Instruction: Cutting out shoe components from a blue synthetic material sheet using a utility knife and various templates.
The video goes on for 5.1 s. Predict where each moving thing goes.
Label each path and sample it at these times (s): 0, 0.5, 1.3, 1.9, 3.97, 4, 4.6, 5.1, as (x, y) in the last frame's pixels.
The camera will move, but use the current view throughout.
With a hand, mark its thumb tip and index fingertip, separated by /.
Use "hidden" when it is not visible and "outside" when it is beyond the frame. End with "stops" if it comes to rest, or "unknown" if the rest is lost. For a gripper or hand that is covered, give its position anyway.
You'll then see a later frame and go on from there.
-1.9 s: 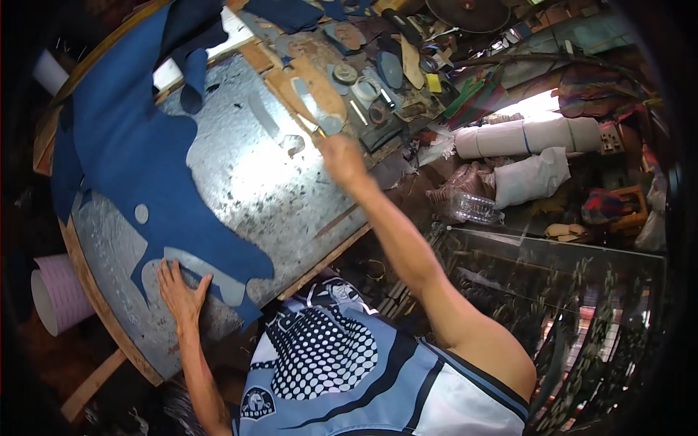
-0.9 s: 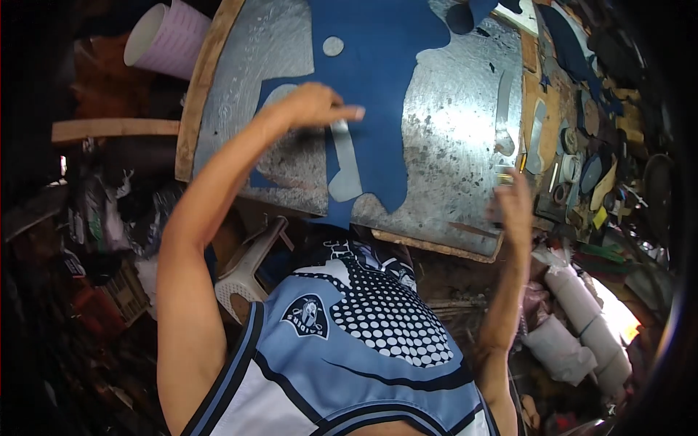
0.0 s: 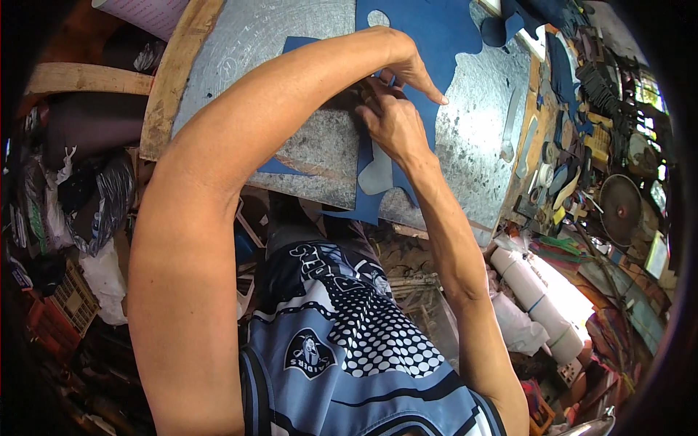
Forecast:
utility knife: (364, 92) (367, 95) (368, 94) (371, 97) (376, 185) (375, 186) (357, 187) (350, 196)
left hand: (443, 110)/(401, 83) (441, 112)/(402, 83) (440, 114)/(398, 80) (442, 115)/(403, 85) (365, 143)/(373, 115) (367, 146)/(373, 115) (371, 149)/(374, 111) (371, 150)/(374, 113)
right hand: (368, 105)/(368, 88) (369, 103)/(365, 83) (367, 98)/(365, 82) (373, 102)/(369, 88) (374, 189)/(379, 174) (371, 188)/(378, 174) (352, 185)/(369, 173) (345, 194)/(362, 182)

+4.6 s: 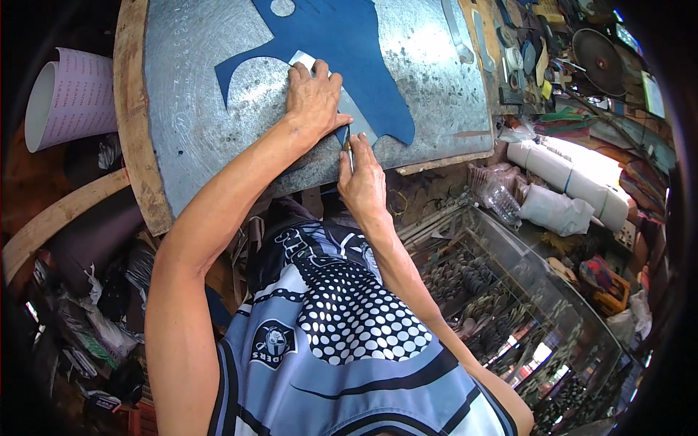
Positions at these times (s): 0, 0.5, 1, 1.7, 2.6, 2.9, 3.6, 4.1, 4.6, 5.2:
utility knife: (350, 154) (348, 165) (355, 174) (369, 169) (379, 161) (378, 157) (372, 147) (383, 137) (391, 131) (379, 177)
left hand: (344, 114)/(327, 79) (345, 115)/(328, 81) (345, 116)/(328, 82) (350, 124)/(329, 87) (348, 139)/(325, 81) (347, 138)/(325, 80) (357, 135)/(324, 81) (358, 139)/(325, 83) (355, 140)/(321, 85) (356, 133)/(330, 82)
right hand: (345, 155)/(354, 136) (343, 165)/(352, 146) (349, 173)/(356, 153) (367, 171)/(363, 150) (385, 167)/(372, 152) (391, 161)/(376, 149) (394, 142)/(375, 141) (402, 129)/(384, 129) (407, 132)/(392, 125) (368, 178)/(371, 186)

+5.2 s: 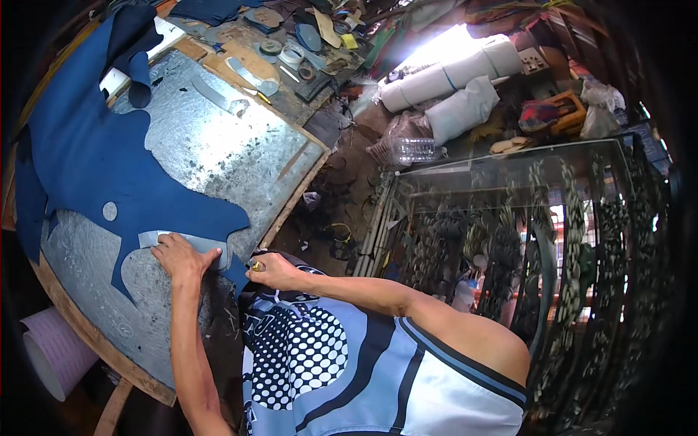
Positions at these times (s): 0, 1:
utility knife: (256, 265) (152, 213)
left hand: (215, 253)/(169, 238) (207, 240)/(175, 232)
right hand: (248, 275)/(259, 276) (163, 208)/(150, 208)

